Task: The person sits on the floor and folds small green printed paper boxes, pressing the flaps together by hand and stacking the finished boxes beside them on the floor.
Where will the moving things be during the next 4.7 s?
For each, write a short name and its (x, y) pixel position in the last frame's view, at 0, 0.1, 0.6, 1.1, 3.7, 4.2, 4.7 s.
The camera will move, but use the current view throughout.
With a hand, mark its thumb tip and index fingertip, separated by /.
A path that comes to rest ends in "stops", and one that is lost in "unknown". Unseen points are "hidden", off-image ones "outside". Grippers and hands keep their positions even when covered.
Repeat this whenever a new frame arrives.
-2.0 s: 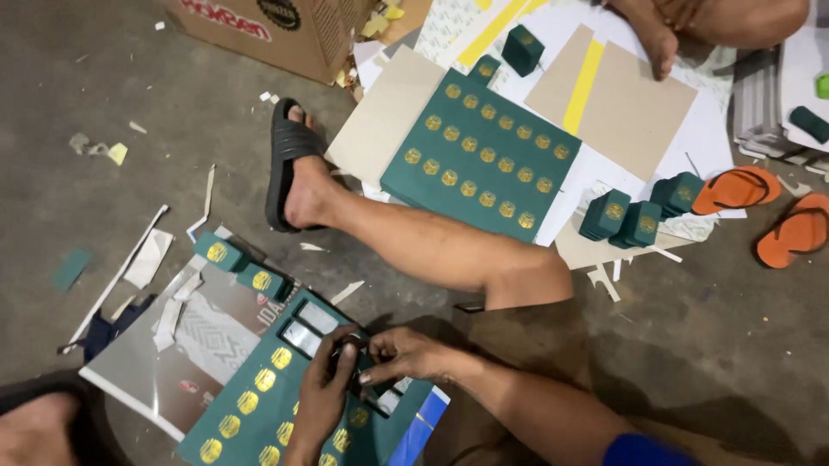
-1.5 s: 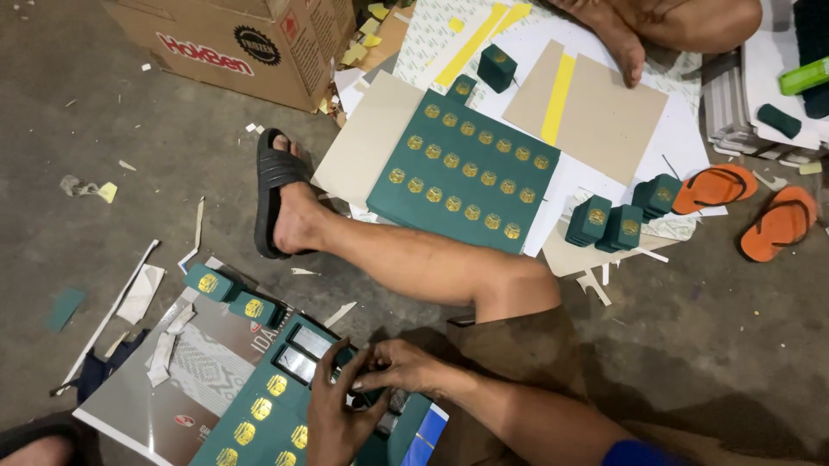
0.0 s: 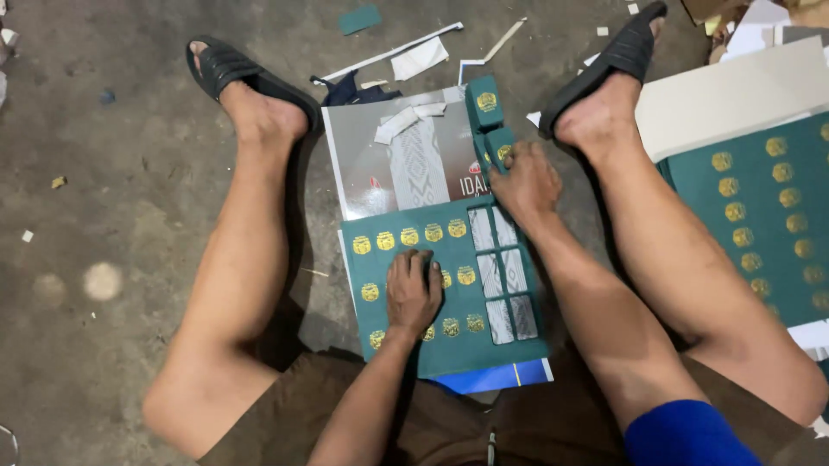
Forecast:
small bunch of green cards with gold emblem: (501, 150) (496, 145) (494, 148) (492, 150) (520, 165) stops
left hand: (433, 266)/(427, 251) (434, 266)/(426, 251) (438, 266)/(430, 249) (439, 268)/(432, 253) (434, 237)/(419, 229) unknown
right hand: (494, 170)/(511, 163) (488, 167)/(506, 160) (484, 173)/(502, 158) (484, 179)/(503, 158) (789, 45)/(735, 42) (708, 153)/(676, 144) (725, 64)/(689, 63)

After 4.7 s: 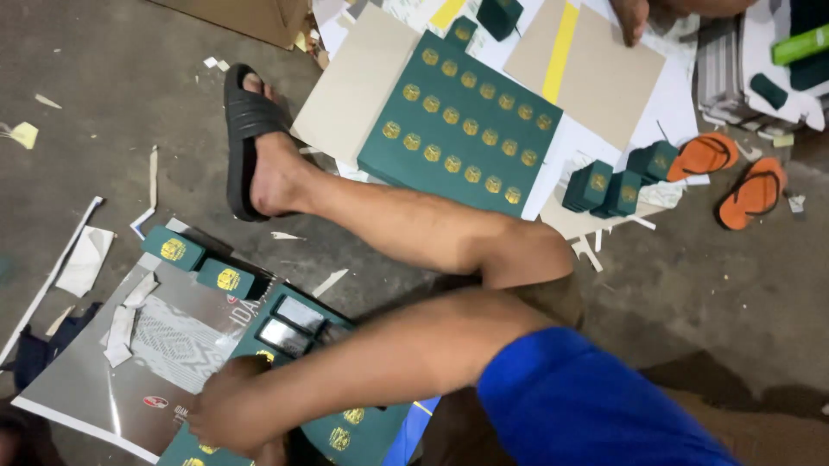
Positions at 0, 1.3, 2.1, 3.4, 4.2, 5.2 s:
small bunch of green cards with gold emblem and QR code: (263, 359) hidden hidden (263, 379) (242, 377) (225, 368)
left hand: (226, 421)/(218, 423) (229, 383)/(214, 389) (210, 390)/(203, 391) (215, 410)/(187, 394) (245, 379)/(230, 391) (240, 378)/(223, 365)
right hand: (263, 115)/(251, 123) (246, 97)/(238, 110) (230, 355)/(246, 352) (245, 354)/(243, 366) (230, 355)/(245, 356) (215, 350)/(217, 363)

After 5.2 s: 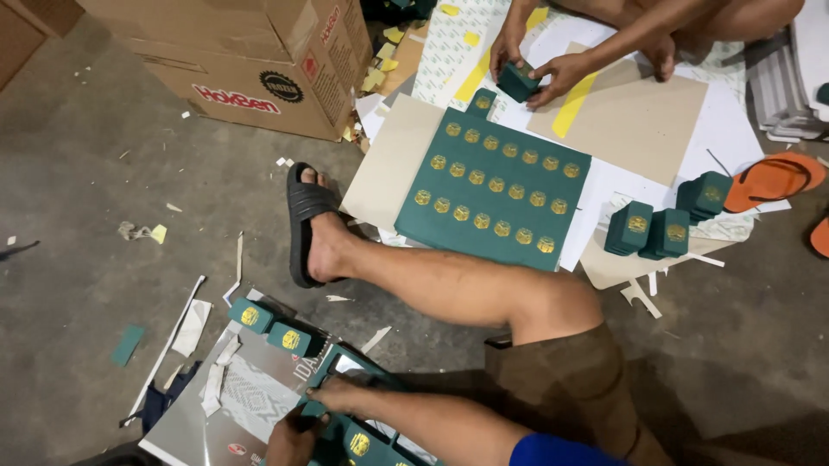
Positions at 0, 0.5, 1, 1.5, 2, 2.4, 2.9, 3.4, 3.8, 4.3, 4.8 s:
small bunch of green cards with gold emblem and QR code: (315, 409) (322, 420) (322, 437) (317, 446) (318, 447) (310, 442) (335, 383) (336, 436) (333, 449) (345, 442) (365, 436)
left hand: (326, 418)/(314, 406) (335, 438)/(317, 420) (334, 436)/(308, 444) (331, 433)/(297, 430) (336, 429)/(285, 440) (324, 446)/(294, 436) (305, 444)/(289, 430) (323, 428)/(313, 425) (324, 436)/(303, 431) (305, 439)/(324, 435) (311, 443)/(361, 426)
right hand: (307, 392)/(308, 403) (310, 395)/(311, 409) (299, 403)/(322, 416) (325, 446)/(295, 436) (327, 437)/(320, 426) (342, 440)/(295, 451) (330, 389)/(336, 373) (348, 448)/(335, 424) (348, 455)/(331, 428) (372, 447)/(353, 411) (383, 411)/(377, 419)

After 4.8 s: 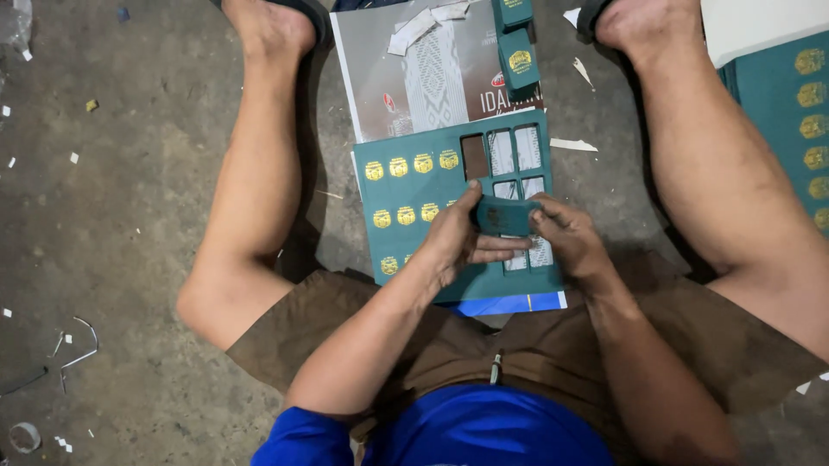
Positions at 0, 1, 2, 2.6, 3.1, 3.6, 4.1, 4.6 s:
small bunch of green cards with gold emblem and QR code: (505, 217) (501, 217) (503, 251) (510, 248) (514, 244) (511, 249) stops
left hand: (471, 179)/(506, 207) (470, 185)/(480, 195) (506, 202)/(517, 240) (507, 204)/(520, 235) (499, 196)/(519, 227) (508, 204)/(519, 242) (510, 205)/(522, 242) (509, 206)/(529, 249)
right hand: (535, 216)/(520, 215) (559, 209)/(520, 217) (561, 221)/(541, 222) (561, 227)/(533, 231) (531, 253)/(522, 226) (564, 229)/(543, 229) stops

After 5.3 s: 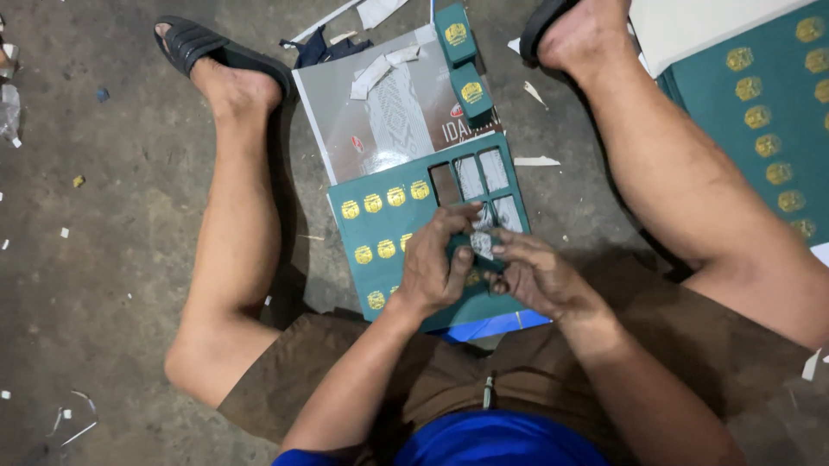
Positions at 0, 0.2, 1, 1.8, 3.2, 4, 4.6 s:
small bunch of green cards with gold emblem and QR code: (477, 247) (486, 220) (488, 232) (487, 243) (480, 248) (496, 236) (491, 107)
left hand: (468, 242)/(466, 225) (445, 201)/(433, 175) (462, 198)/(474, 214) (478, 206)/(494, 220) (487, 225)/(486, 222) (512, 277)/(517, 213) (454, 226)/(408, 181)
right hand: (502, 246)/(476, 234) (504, 234)/(505, 207) (522, 230)/(513, 222) (540, 234)/(518, 231) (494, 263)/(475, 236) (489, 251)/(484, 222) (481, 137)/(508, 126)

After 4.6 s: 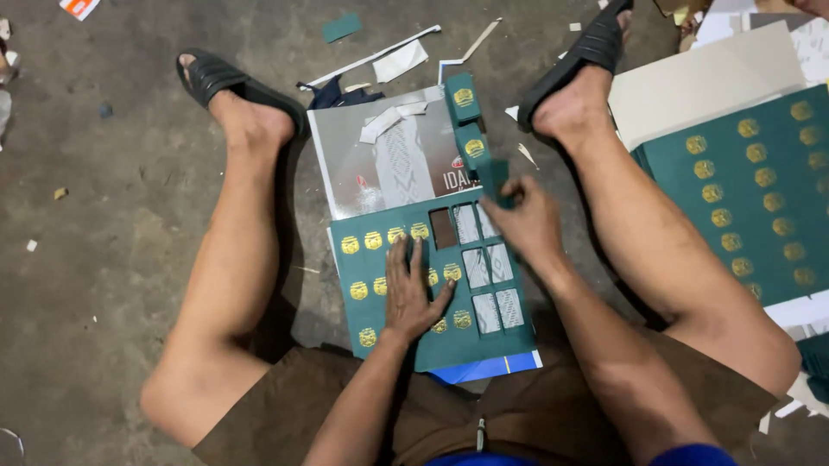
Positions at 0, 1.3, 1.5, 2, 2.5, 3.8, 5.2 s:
small bunch of green cards with gold emblem and QR code: (495, 181) (476, 151) (475, 153) (459, 162) (472, 136) stops
left hand: (452, 282)/(415, 237) (438, 154)/(452, 167) (448, 148)/(457, 164) (450, 171)/(454, 173) (422, 179)/(417, 167) (365, 277)/(336, 273) (340, 284)/(318, 286)
right hand: (483, 205)/(508, 199) (466, 171)/(483, 148) (480, 157)/(493, 138) (463, 172)/(468, 163) (499, 158)/(518, 142) (523, 295)/(520, 279) (478, 322)/(469, 292)

